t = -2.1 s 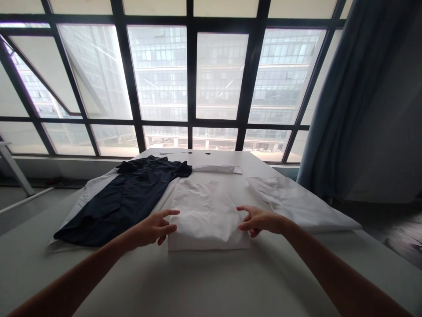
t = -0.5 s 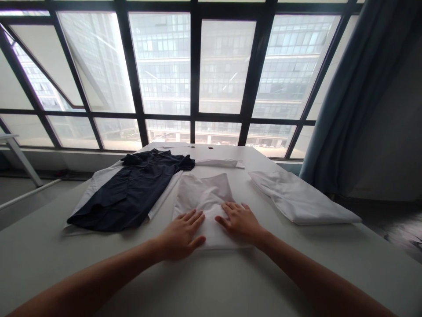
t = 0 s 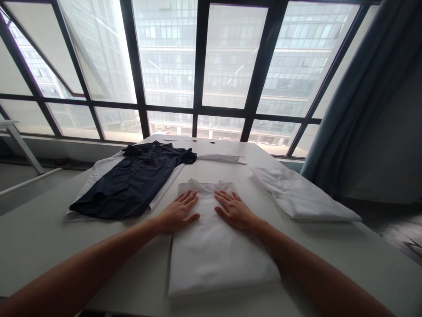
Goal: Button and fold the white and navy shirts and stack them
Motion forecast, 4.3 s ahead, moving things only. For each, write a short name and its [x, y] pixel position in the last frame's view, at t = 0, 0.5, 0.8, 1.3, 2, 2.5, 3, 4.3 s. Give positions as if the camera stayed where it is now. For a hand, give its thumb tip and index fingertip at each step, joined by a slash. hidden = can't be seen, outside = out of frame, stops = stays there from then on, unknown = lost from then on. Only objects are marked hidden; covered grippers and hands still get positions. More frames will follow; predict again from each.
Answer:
folded white shirt: [212, 233] [214, 230] [219, 243] [218, 242] [217, 231] [223, 242] [214, 227] [218, 212]
left hand: [199, 215]/[199, 198] [191, 204]/[190, 191] [190, 197]/[189, 196] [191, 192]/[189, 195] [189, 193]/[189, 190] [207, 221]/[206, 201] [189, 200]/[185, 187] [191, 207]/[191, 194]
right hand: [216, 207]/[214, 194] [222, 198]/[223, 188] [223, 200]/[223, 195] [223, 200]/[224, 187] [219, 188]/[216, 182] [208, 201]/[207, 188] [211, 191]/[211, 180] [234, 193]/[237, 192]

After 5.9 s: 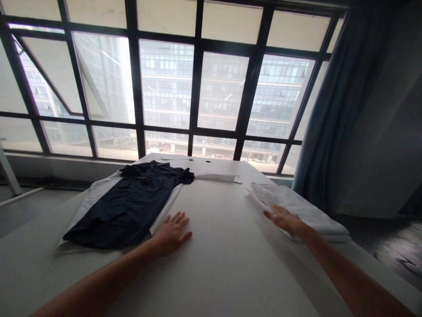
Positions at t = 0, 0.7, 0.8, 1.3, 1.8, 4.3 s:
navy short-sleeved shirt: [132, 200] [132, 197] [134, 196] [160, 242] [187, 231] [209, 239]
left hand: [191, 232]/[189, 219] [156, 207]/[156, 210] [155, 200]/[155, 203] [190, 244]/[186, 253] [166, 224]/[169, 220] [156, 213]/[166, 218]
right hand: [264, 210]/[269, 205] [255, 216]/[256, 205] [252, 217]/[253, 207] [217, 213]/[212, 204] [228, 197]/[227, 196] [266, 204]/[260, 214]

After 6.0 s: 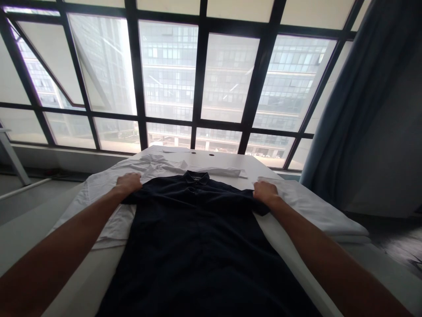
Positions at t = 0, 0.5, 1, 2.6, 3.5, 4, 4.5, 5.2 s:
navy short-sleeved shirt: [200, 236] [198, 227] [205, 221] [203, 222] [203, 226] stops
left hand: [140, 185]/[140, 181] [178, 179]/[176, 177] [192, 171]/[189, 168] [204, 184]/[202, 185] [205, 185]/[206, 187] [205, 184]/[206, 188] [205, 183]/[206, 185] [199, 197]/[200, 199]
right hand: [252, 191]/[253, 189] [227, 188]/[228, 187] [231, 181]/[234, 177] [206, 183]/[206, 187] [210, 187]/[207, 185] [205, 186]/[207, 187] [208, 185]/[207, 187] [202, 200]/[207, 199]

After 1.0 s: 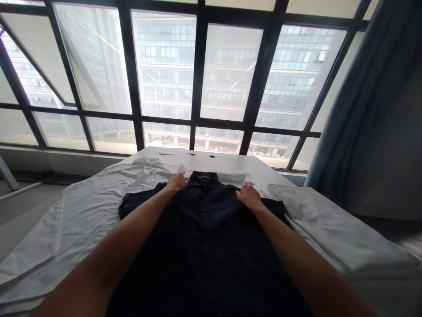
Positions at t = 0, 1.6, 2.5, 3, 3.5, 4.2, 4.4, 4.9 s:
navy short-sleeved shirt: [206, 242] [203, 244] [203, 250] [203, 251] [204, 251] [204, 257] [204, 258] [204, 261]
left hand: [189, 178]/[186, 174] [205, 194]/[202, 195] [206, 196]/[206, 199] [205, 194]/[206, 200] [206, 193]/[207, 195] [198, 212]/[199, 215] [200, 214]/[199, 216] [208, 207]/[204, 213]
right hand: [236, 190]/[240, 185] [206, 193]/[206, 197] [211, 197]/[208, 196] [206, 197]/[207, 198] [209, 195]/[207, 198] [202, 216]/[207, 215] [206, 212]/[209, 215] [211, 212]/[210, 210]

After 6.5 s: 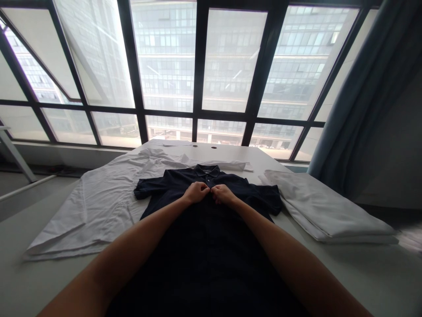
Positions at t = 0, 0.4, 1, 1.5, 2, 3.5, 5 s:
navy short-sleeved shirt: [206, 232] [205, 233] [205, 231] [206, 230] [208, 230] [206, 235] [205, 219]

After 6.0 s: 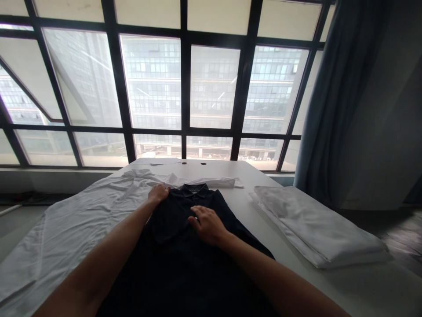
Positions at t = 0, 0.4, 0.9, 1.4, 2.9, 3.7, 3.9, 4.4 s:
navy short-sleeved shirt: [193, 253] [193, 256] [193, 256] [193, 256] [198, 283] [217, 283] [214, 288] [197, 283]
left hand: [171, 188]/[167, 186] [178, 211]/[173, 201] [178, 216]/[174, 205] [182, 215]/[178, 205] outside outside outside outside
right hand: [191, 216]/[192, 206] [209, 205]/[214, 197] [208, 206]/[215, 197] [205, 208]/[213, 199] unknown

